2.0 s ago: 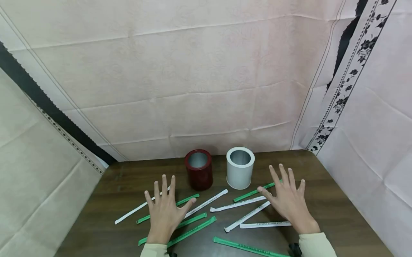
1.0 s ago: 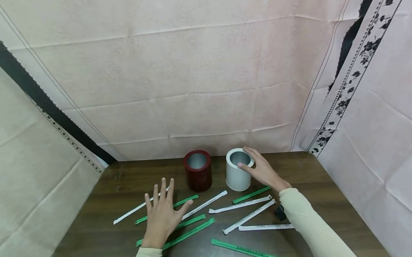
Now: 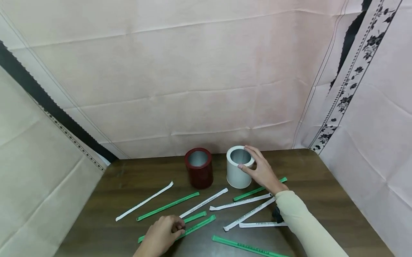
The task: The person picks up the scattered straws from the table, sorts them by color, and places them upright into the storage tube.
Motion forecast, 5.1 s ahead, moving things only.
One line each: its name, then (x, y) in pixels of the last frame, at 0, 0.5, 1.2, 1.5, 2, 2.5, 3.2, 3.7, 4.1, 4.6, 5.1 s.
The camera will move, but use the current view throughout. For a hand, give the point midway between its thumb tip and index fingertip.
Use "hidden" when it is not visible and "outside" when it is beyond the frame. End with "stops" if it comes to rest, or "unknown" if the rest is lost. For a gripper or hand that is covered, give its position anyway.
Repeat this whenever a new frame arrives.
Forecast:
green wrapped straw: (188, 232) (187, 228) (199, 197) (206, 167) (224, 131) (239, 149) stops
green wrapped straw: (187, 221) (187, 221) (187, 221) (187, 221) (187, 221) (187, 221) (187, 221) (187, 221) (171, 223) (171, 224) (184, 204)
left hand: (184, 231) (184, 232) (197, 200) (206, 168) (223, 129) (237, 148) (203, 172) (185, 219) (185, 223) (182, 223) (189, 201)

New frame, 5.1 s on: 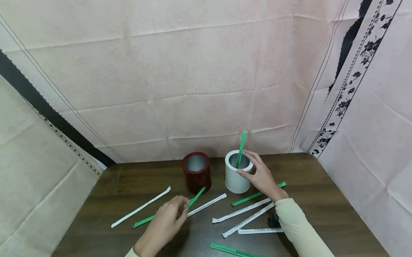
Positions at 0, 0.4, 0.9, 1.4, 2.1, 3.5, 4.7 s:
green wrapped straw: (183, 210) (201, 166) (227, 146) (232, 163) stops
green wrapped straw: (152, 218) (152, 218) (152, 218) (152, 218) (152, 218) (167, 209) (196, 153)
left hand: (187, 207) (200, 157) (223, 140) (231, 162) (191, 175) (170, 209) (195, 151)

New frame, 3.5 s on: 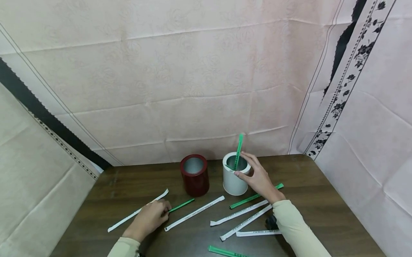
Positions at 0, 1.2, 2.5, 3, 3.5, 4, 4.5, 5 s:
green wrapped straw: (165, 213) (194, 156) (224, 152) (226, 155) stops
green wrapped straw: (238, 255) (238, 255) (238, 255) (238, 255) (238, 255) (238, 255) (238, 255) (226, 238)
left hand: (168, 213) (194, 153) (222, 154) (210, 151) (192, 161) (203, 201) (226, 255) outside

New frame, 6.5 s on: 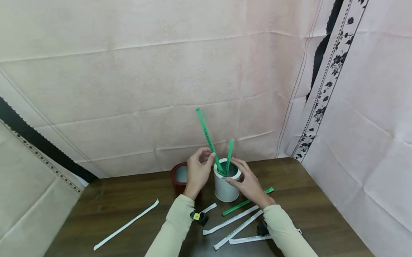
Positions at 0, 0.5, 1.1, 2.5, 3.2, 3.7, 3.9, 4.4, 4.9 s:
green wrapped straw: (210, 142) (227, 151) (227, 172) stops
green wrapped straw: (248, 202) (248, 202) (248, 202) (245, 202) (207, 210) (203, 162) (201, 137) (238, 149) (237, 171)
left hand: (213, 152) (228, 164) (214, 161) (217, 216) (199, 215) unknown

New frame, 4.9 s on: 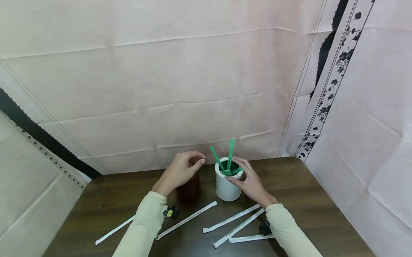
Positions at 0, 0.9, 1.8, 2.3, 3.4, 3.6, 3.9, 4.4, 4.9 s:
white wrapped straw: (232, 218) (232, 218) (234, 218) (224, 197) (181, 172) (172, 182) stops
dark red storage tube: (189, 186) (183, 182) (179, 189) (176, 188) (179, 190) (180, 189) (179, 187) (181, 187) (182, 186)
left hand: (204, 160) (187, 169) (187, 175) stops
right hand: (228, 169) (239, 168) (238, 216) (222, 196) (180, 174) (183, 176) (204, 191) (241, 219) (246, 223)

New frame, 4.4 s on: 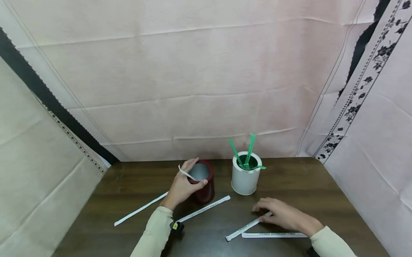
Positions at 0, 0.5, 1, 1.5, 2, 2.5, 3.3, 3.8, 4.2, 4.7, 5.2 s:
white wrapped straw: (253, 223) (254, 223) (242, 201) (204, 146) (195, 159) (200, 166) stops
white wrapped straw: (279, 235) (279, 235) (279, 235) (279, 235) (279, 235) (279, 235) (279, 235) (280, 239) (273, 228) (236, 178) (204, 155)
right hand: (254, 216) (259, 220) (239, 201) (201, 154) (196, 165) (205, 172) (281, 229) (280, 239) (271, 226) (233, 180) (201, 156)

